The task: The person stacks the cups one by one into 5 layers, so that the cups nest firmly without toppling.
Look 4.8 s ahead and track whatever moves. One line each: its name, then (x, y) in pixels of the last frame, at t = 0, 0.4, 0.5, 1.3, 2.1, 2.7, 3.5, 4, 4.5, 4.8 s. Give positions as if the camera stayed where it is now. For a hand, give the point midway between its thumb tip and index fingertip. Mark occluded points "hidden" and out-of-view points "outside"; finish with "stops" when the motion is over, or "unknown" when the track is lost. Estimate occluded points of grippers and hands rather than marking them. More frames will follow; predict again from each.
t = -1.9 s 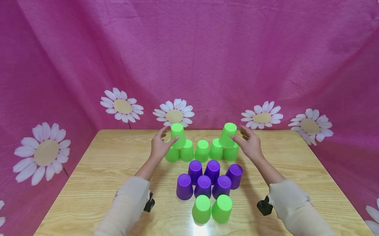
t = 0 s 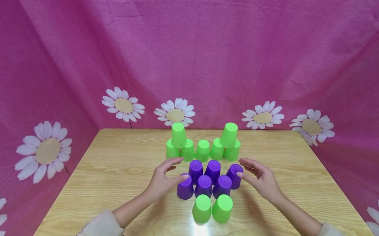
green plastic cup: (201, 208) (201, 208) (201, 208) (201, 208) (202, 208) (202, 208) (202, 209) (201, 204) (202, 198) (202, 191)
green plastic cup: (222, 208) (222, 208) (222, 208) (222, 208) (222, 208) (222, 209) (223, 208) (226, 202) (227, 196) (227, 189)
left hand: (188, 165) (192, 173) (193, 176) (201, 196) (205, 199) (207, 202) (206, 202) (206, 199) (205, 192) (205, 186)
right hand: (239, 165) (238, 173) (238, 176) (231, 194) (226, 200) (225, 202) (226, 201) (229, 196) (231, 190) (230, 183)

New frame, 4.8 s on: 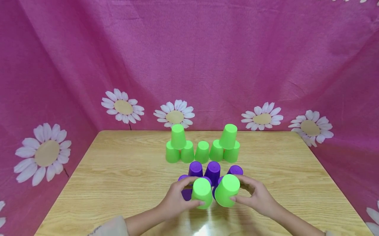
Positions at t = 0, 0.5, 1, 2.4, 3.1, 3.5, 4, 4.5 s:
green plastic cup: (202, 193) (197, 176) (196, 170) (193, 146) (196, 141) (197, 140) (196, 137) (197, 136)
green plastic cup: (227, 190) (224, 174) (222, 166) (215, 146) (212, 140) (212, 139) stops
left hand: (205, 188) (199, 171) (198, 165) (197, 143) (198, 138) (199, 137) (197, 134) (197, 131)
right hand: (230, 184) (227, 169) (226, 161) (218, 143) (214, 137) (214, 136) (215, 134) (216, 132)

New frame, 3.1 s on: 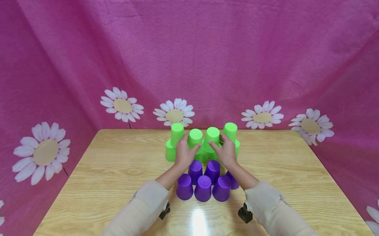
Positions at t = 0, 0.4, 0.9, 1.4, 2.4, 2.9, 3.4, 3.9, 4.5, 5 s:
left hand: (198, 137) (199, 136) (197, 133) (197, 130) (198, 128) (196, 131) (188, 143) (186, 153) (184, 166) (187, 176)
right hand: (214, 136) (214, 135) (214, 133) (216, 131) (215, 131) (218, 134) (225, 146) (231, 156) (234, 163) (235, 168)

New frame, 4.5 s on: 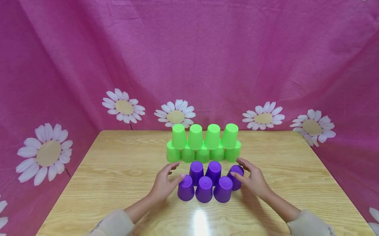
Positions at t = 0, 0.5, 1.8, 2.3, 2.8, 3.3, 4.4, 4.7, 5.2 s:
purple plastic cup: (186, 188) (186, 188) (186, 187) (185, 187) (182, 182) (180, 174) (177, 154) (177, 149) (178, 140)
purple plastic cup: (236, 178) (236, 178) (236, 177) (238, 176) (240, 169) (239, 163) (232, 149) (229, 145) (222, 134)
left hand: (185, 166) (188, 177) (189, 184) (188, 184) (184, 179) (182, 171) (180, 153) (179, 149) (180, 140)
right hand: (235, 164) (237, 168) (235, 176) (238, 174) (241, 169) (240, 163) (233, 150) (230, 146) (224, 137)

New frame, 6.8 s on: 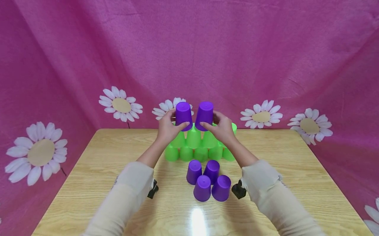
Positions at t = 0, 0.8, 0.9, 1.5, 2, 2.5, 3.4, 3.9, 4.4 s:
left hand: (186, 116) (186, 115) (186, 115) (187, 116) (181, 119) (173, 130) (181, 153) (190, 161) (194, 166)
right hand: (206, 117) (206, 118) (206, 118) (206, 118) (216, 119) (225, 128) (229, 153) (231, 164) (232, 174)

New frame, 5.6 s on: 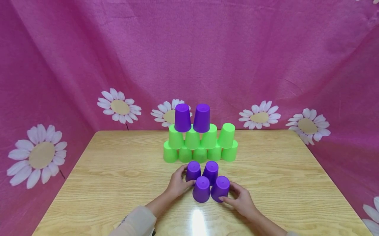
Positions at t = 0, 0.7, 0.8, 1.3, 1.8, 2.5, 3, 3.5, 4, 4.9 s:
purple plastic cup: (193, 172) (193, 172) (191, 172) (188, 171) (185, 171) (185, 172) (185, 171) (184, 169) (183, 162) (188, 150)
purple plastic cup: (220, 189) (223, 185) (225, 185) (228, 179) (230, 170) (229, 153) (228, 137) (225, 126) (224, 121) (222, 119)
left hand: (195, 171) (195, 171) (194, 170) (190, 168) (188, 167) (187, 169) (187, 167) (187, 165) (186, 160) (190, 148)
right hand: (222, 186) (225, 183) (226, 182) (231, 178) (233, 170) (231, 154) (231, 138) (227, 127) (227, 122) (224, 120)

